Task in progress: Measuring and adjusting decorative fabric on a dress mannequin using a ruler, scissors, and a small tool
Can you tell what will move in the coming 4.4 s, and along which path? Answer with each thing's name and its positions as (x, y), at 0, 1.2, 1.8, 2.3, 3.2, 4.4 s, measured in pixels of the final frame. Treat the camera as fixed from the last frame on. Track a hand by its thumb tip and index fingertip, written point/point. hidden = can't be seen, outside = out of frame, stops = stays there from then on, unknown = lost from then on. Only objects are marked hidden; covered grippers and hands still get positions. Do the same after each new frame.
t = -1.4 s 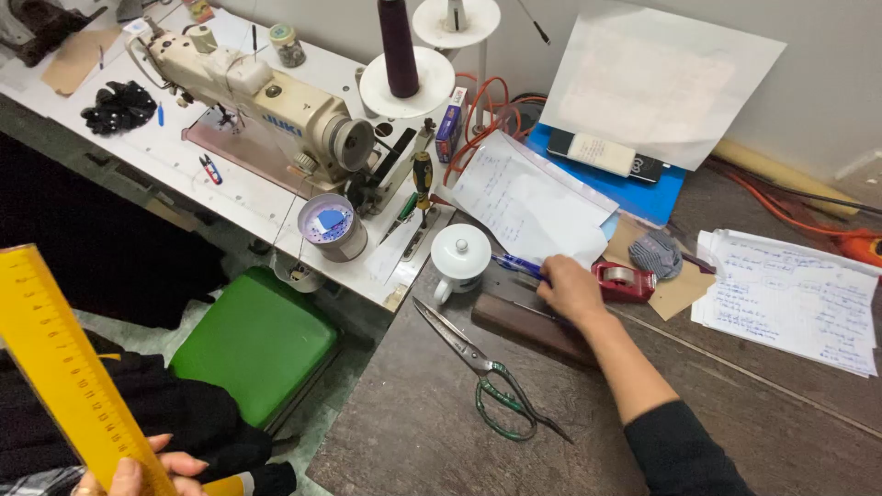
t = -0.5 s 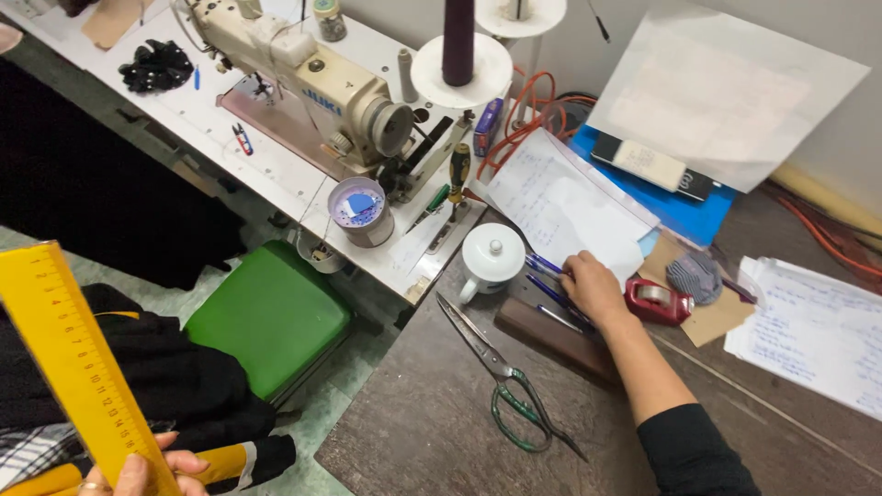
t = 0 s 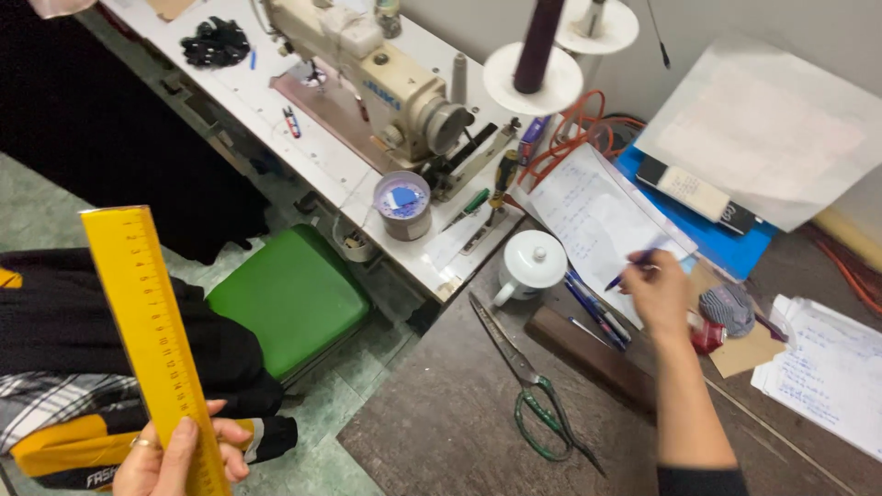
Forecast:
yellow ruler: (158, 355) outside outside outside outside outside
blue pen with silver tip: (631, 270) outside outside outside outside outside
left hand: (186, 426)/(215, 406) outside outside outside outside outside
right hand: (626, 269)/(630, 257) outside outside outside outside outside

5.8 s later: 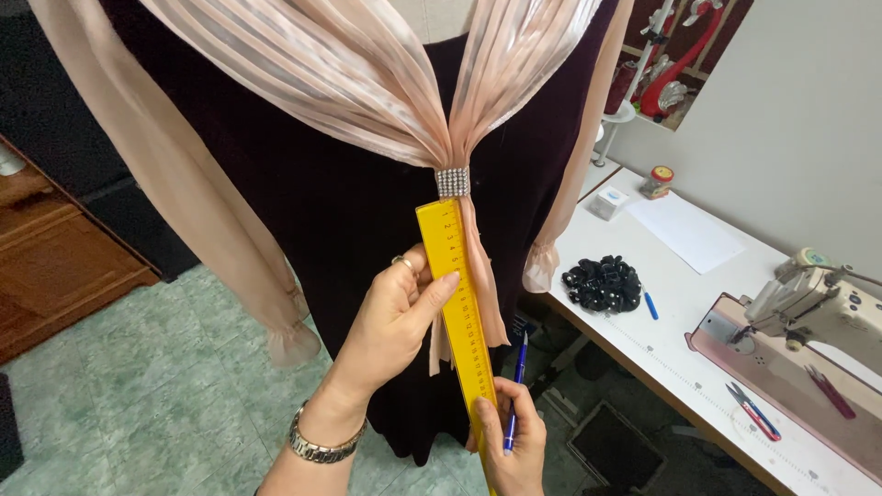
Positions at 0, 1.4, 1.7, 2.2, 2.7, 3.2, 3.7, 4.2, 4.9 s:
yellow ruler: (463, 331) (455, 351) (454, 356) stops
blue pen with silver tip: (515, 393) (585, 391) (518, 382) (530, 418) (548, 421) stops
left hand: (456, 278)/(468, 263) (454, 325)/(460, 329) (454, 328)/(463, 323) (454, 330)/(464, 320) (453, 334)/(463, 322) (454, 338)/(466, 324) (453, 337)/(463, 328) stops
right hand: (480, 397)/(481, 388) (669, 480)/(583, 373) (505, 393)/(509, 384) (500, 391)/(498, 375) (505, 386)/(499, 380) stops

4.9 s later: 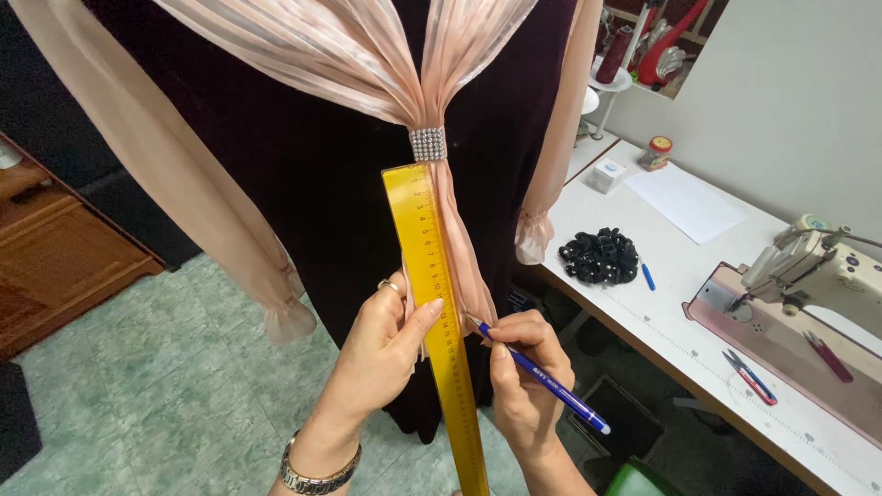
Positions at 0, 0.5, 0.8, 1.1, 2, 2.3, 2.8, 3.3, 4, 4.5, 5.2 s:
yellow ruler: (440, 322) (441, 323) (439, 322) (440, 323) (440, 320) (444, 321) (459, 322) (667, 348) (683, 308) (685, 308) (686, 329)
blue pen with silver tip: (537, 373) (536, 377) (533, 376) (533, 377) (566, 389) (559, 406) (532, 434) (678, 373) (685, 332) (682, 327) (544, 300)
peach pleated fabric tail on dress: (460, 256) (462, 257) (459, 256) (459, 256) (460, 253) (461, 251) (475, 251) (444, 248) (444, 241) stops
left hand: (438, 299)/(450, 293) (440, 299)/(450, 289) (438, 298)/(449, 291) (438, 298)/(449, 288) (434, 295)/(441, 300) (438, 294)/(446, 296) (458, 300)/(462, 303) (422, 290)/(401, 322) (428, 274)/(430, 253) (452, 294)/(439, 267) (456, 295)/(454, 273)
right hand: (498, 341)/(491, 340) (494, 346)/(489, 343) (491, 344)/(486, 343) (489, 346)/(484, 345) (523, 357)/(520, 351) (536, 384)/(531, 361) (501, 437)/(514, 399) (653, 345)/(668, 338) (667, 326)/(694, 322) (687, 304)/(690, 299) (495, 292)/(514, 263)

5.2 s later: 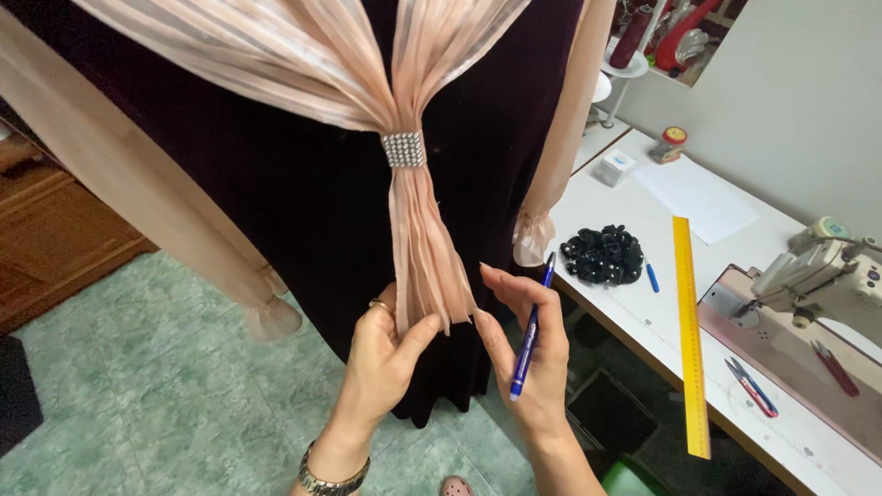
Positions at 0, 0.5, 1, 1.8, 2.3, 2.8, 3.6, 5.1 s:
blue pen with silver tip: (532, 328) (511, 345) (549, 349) (593, 400) outside hidden hidden outside
left hand: (437, 313)/(438, 286) (458, 321)/(464, 293) (463, 334)/(469, 294) (529, 427)/(543, 429) outside outside unknown
right hand: (479, 315)/(501, 284) (475, 322)/(475, 305) (514, 322)/(513, 307) (589, 435)/(614, 375) outside unknown

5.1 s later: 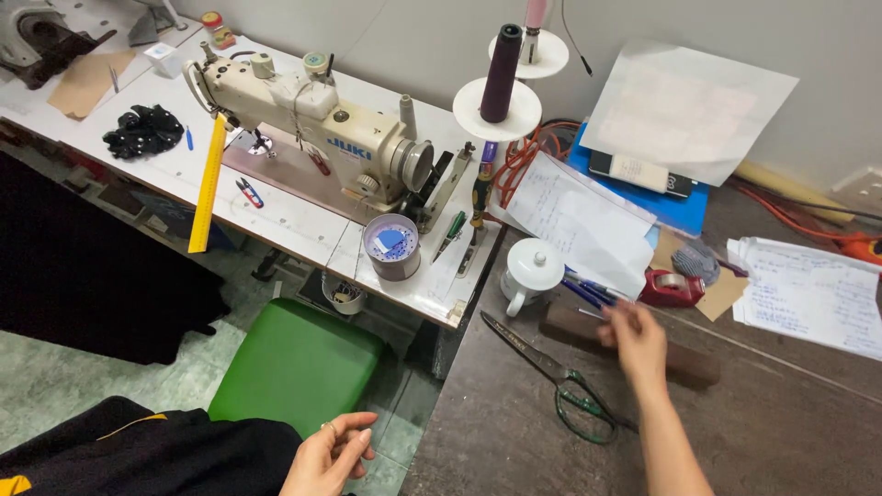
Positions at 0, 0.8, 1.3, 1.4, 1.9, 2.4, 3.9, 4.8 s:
large green-handled scissors: (562, 376) (556, 369) (401, 428) (353, 447) outside outside outside outside
left hand: (365, 435)/(375, 421) (352, 460)/(359, 444) outside outside outside outside outside outside
right hand: (615, 312)/(615, 305) (560, 413)/(568, 369) unknown

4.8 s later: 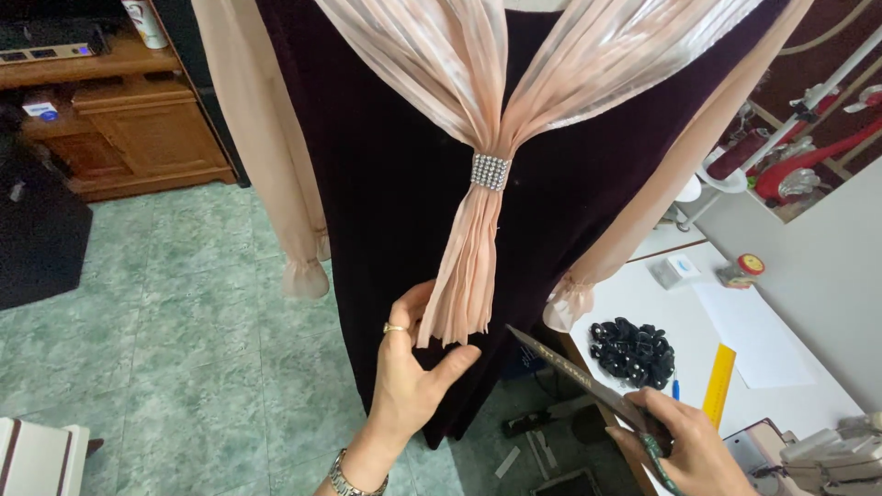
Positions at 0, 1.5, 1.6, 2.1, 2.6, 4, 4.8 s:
large green-handled scissors: (627, 411) (591, 353) (587, 353) (569, 349) (561, 359) stops
left hand: (470, 344)/(433, 285) (454, 347)/(477, 348) (449, 345)/(476, 352) (439, 345)/(468, 357) (437, 349)/(467, 360) (451, 355)/(472, 364) (448, 355)/(475, 360)
right hand: (610, 430)/(629, 424) (598, 392)/(597, 370) (593, 393)/(591, 369) (569, 388)/(553, 348) (560, 410)/(529, 347) (567, 395)/(587, 369) (562, 389)/(590, 370)

